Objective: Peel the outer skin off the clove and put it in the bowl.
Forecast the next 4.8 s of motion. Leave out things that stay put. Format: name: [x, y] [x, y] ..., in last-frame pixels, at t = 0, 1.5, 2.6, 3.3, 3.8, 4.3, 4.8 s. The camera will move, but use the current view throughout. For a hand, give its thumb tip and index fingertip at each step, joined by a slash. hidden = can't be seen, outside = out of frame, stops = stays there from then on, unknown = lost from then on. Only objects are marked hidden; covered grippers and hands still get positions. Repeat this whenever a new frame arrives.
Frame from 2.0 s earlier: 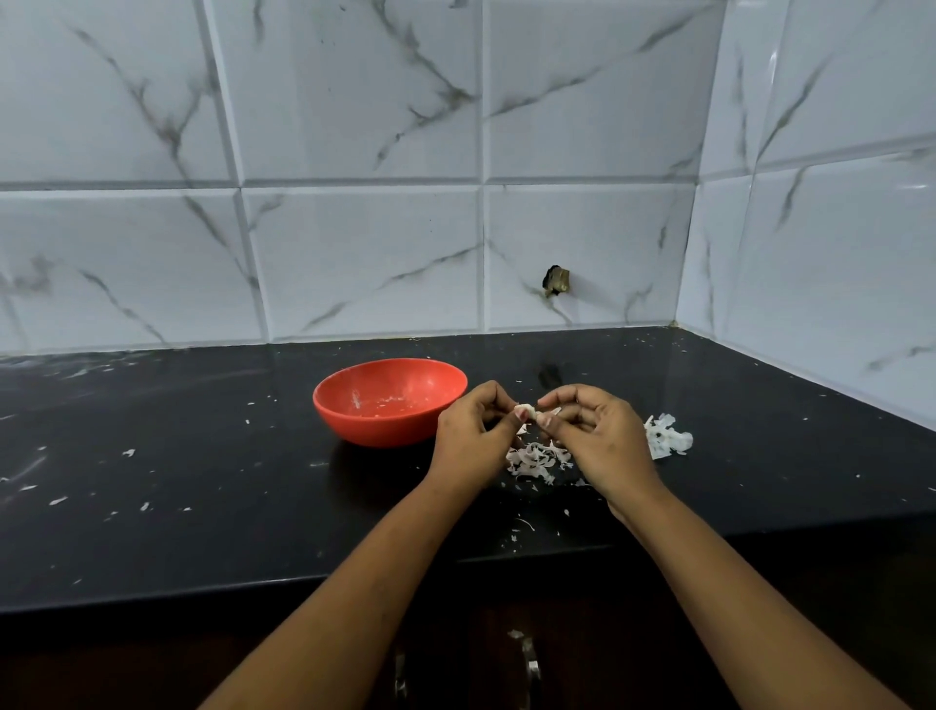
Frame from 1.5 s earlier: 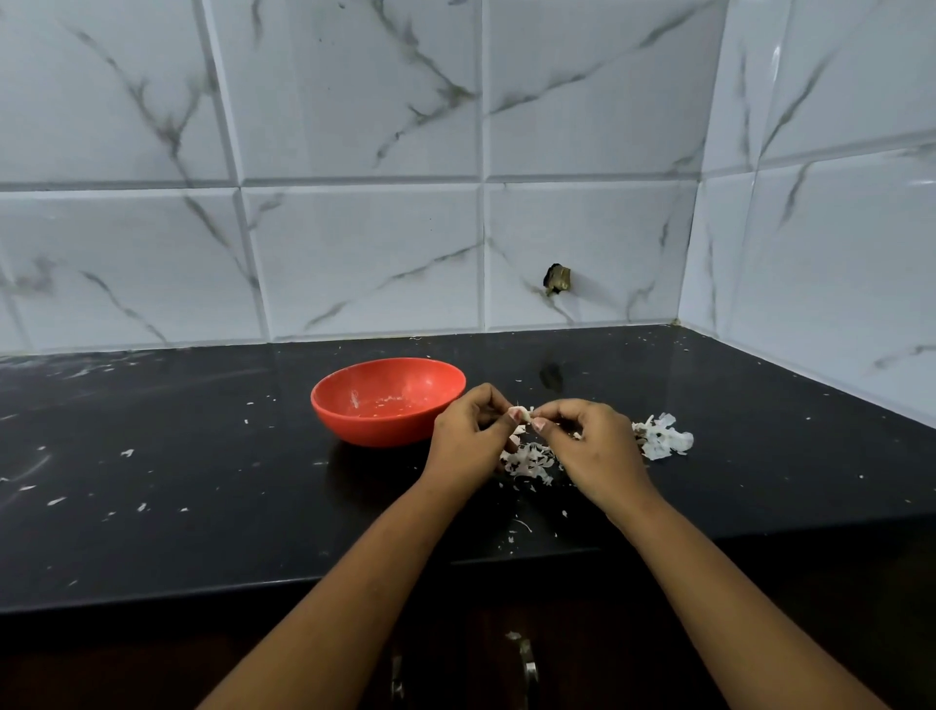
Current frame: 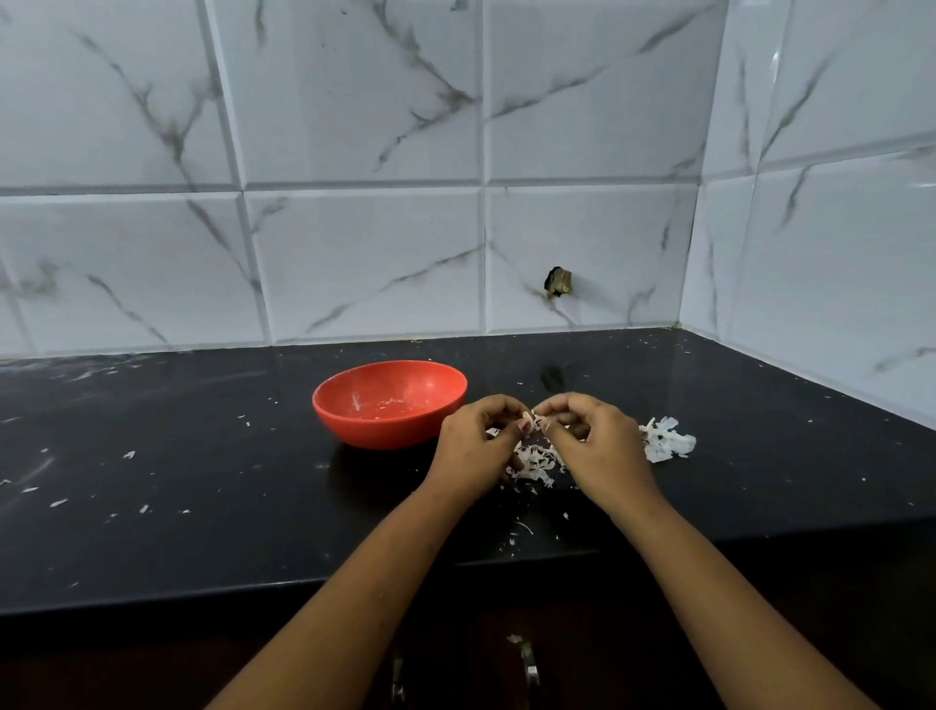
small garlic clove: [531, 420] [531, 426] [477, 378] [421, 411] [411, 414] [402, 417] [402, 417]
left hand: [520, 421]/[531, 420] [534, 424]/[537, 420] [473, 381]/[484, 368] [420, 408]/[422, 406] [492, 377]/[493, 381] [525, 416]/[531, 405] [527, 415]/[532, 407]
right hand: [546, 425]/[533, 418] [547, 417]/[534, 410] [543, 415]/[544, 421] [513, 427]/[496, 433] [531, 439]/[501, 429] [538, 415]/[532, 384] [523, 409]/[539, 369]

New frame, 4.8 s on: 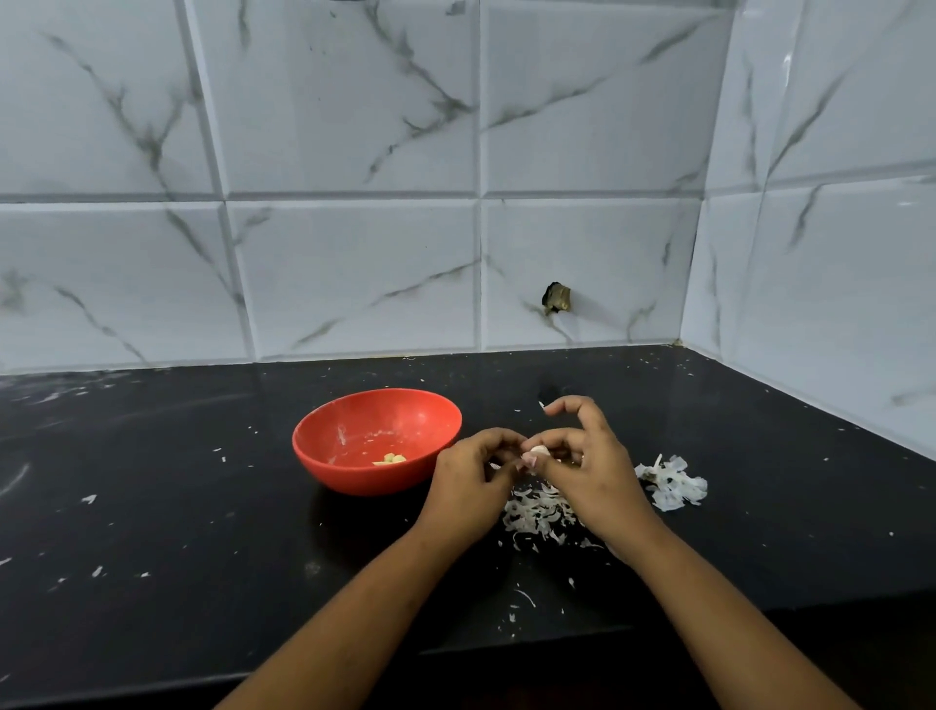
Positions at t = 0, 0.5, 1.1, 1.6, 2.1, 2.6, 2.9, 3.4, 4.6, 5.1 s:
left hand: [528, 459]/[533, 449] [515, 461]/[532, 439] [515, 455]/[531, 441] [519, 452]/[510, 454] [523, 454]/[506, 461] [524, 458]/[507, 457] [527, 457]/[510, 467] [511, 461]/[524, 486] [521, 461]/[519, 480] [520, 451]/[515, 450]
right hand: [523, 453]/[541, 410] [514, 462]/[517, 442] [523, 460]/[532, 448] [522, 467]/[516, 450] [521, 460]/[515, 455] [527, 459]/[520, 464] [525, 460]/[527, 466] [518, 456]/[519, 459] [538, 441]/[521, 435] [525, 459]/[514, 447]

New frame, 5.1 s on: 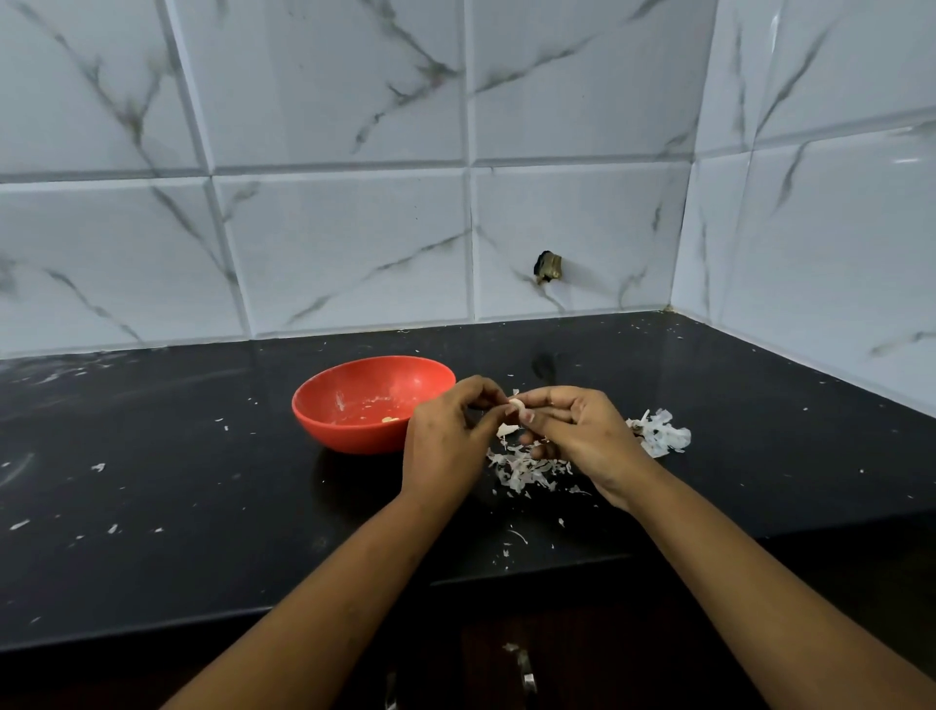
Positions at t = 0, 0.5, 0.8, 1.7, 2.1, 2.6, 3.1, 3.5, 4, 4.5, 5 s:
small garlic clove: [516, 405] [515, 407] [515, 407] [542, 387] [527, 399] [518, 410] [521, 414] [562, 389] [525, 411] stops
right hand: [516, 414]/[506, 402] [516, 415]/[506, 407] [516, 416]/[507, 410] [542, 387]/[531, 384] [526, 404]/[518, 394] [520, 417]/[513, 409] [521, 419]/[515, 415] [560, 390]/[551, 386] [523, 416]/[518, 408] stops

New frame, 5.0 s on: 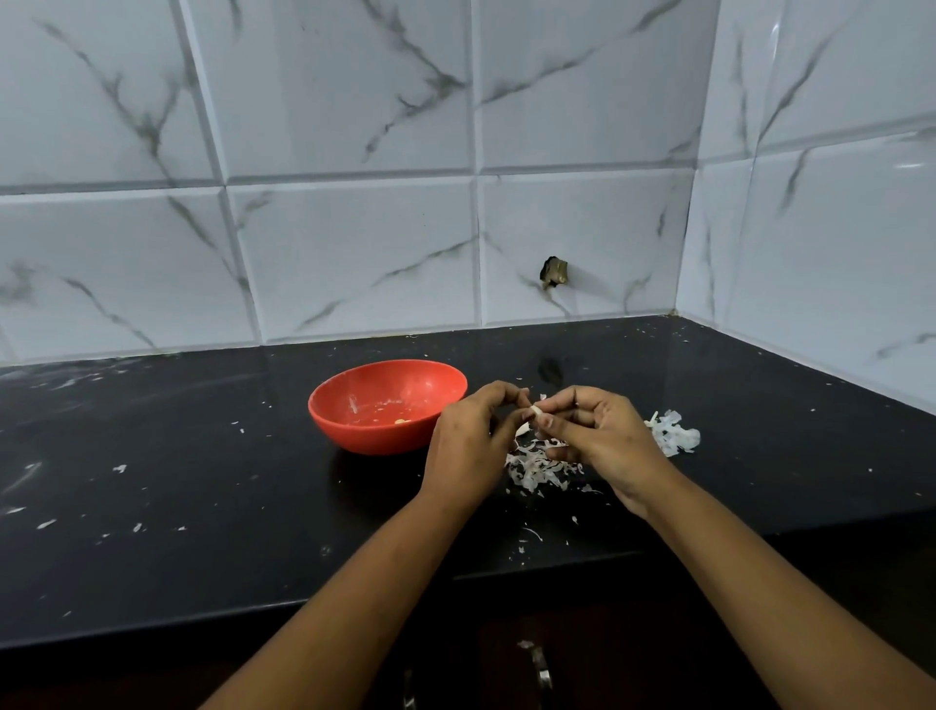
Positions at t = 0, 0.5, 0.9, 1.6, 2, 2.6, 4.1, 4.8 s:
small garlic clove: [535, 411] [534, 417] [535, 413] [556, 397] [536, 417] [531, 418] [538, 412] [537, 421]
left hand: [526, 411]/[529, 409] [519, 418]/[528, 414] [513, 417]/[528, 409] [506, 426]/[512, 419] [531, 411]/[530, 427] [529, 408]/[521, 438] [528, 414]/[539, 424] [539, 427]/[532, 421]
right hand: [535, 420]/[533, 412] [534, 425]/[534, 419] [536, 417]/[533, 413] [559, 401]/[550, 394] [536, 416]/[530, 413] [527, 425]/[532, 450] [549, 420]/[547, 419] [534, 424]/[534, 407]

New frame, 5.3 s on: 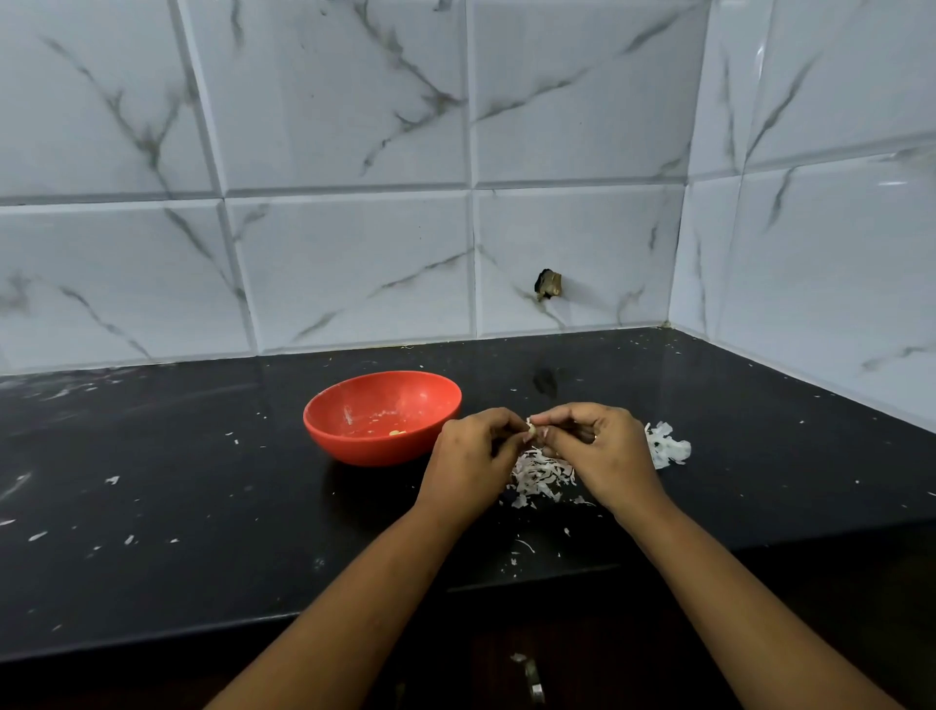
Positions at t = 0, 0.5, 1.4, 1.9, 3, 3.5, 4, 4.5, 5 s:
small garlic clove: [531, 427] [532, 432] [533, 428] [533, 429] [526, 432] [512, 436] [448, 434] [394, 431] [397, 431]
left hand: [526, 433]/[528, 433] [523, 436]/[532, 426] [522, 432]/[529, 429] [525, 430]/[531, 427] [522, 433]/[530, 426] [498, 421]/[510, 412] [419, 388]/[408, 380] [391, 414]/[399, 411] [458, 378]/[463, 376]
right hand: [539, 430]/[530, 420] [538, 430]/[548, 414] [536, 437]/[526, 416] [533, 435]/[533, 420] [540, 437]/[529, 433] [567, 430]/[545, 422] [531, 427]/[506, 425] [486, 448]/[467, 448] [501, 423]/[496, 419]

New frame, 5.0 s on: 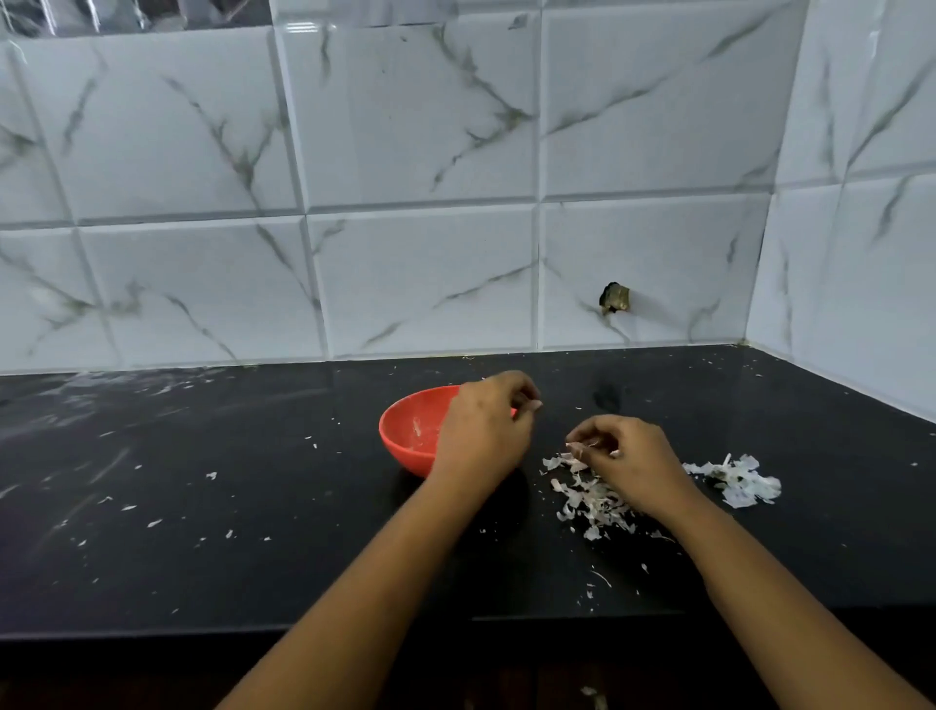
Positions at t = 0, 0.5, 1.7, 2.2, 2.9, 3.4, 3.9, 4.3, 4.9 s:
small garlic clove: [575, 447] [593, 454] [600, 462] [612, 455] [604, 461] [599, 459] [607, 447] [608, 452] [605, 456]
left hand: [531, 400]/[536, 398] [578, 458]/[584, 454] [593, 461]/[597, 454] [603, 452]/[606, 445] [609, 456]/[587, 460] [597, 455]/[591, 485] [593, 448]/[598, 464] [593, 453]/[588, 461] [599, 451]/[601, 448]
right hand: [572, 446]/[567, 442] [603, 452]/[598, 446] [596, 468]/[596, 460] [609, 456]/[598, 451] [605, 461]/[598, 461] [598, 459]/[589, 458] [614, 447]/[593, 437] [608, 450]/[598, 446] [602, 455]/[604, 450]

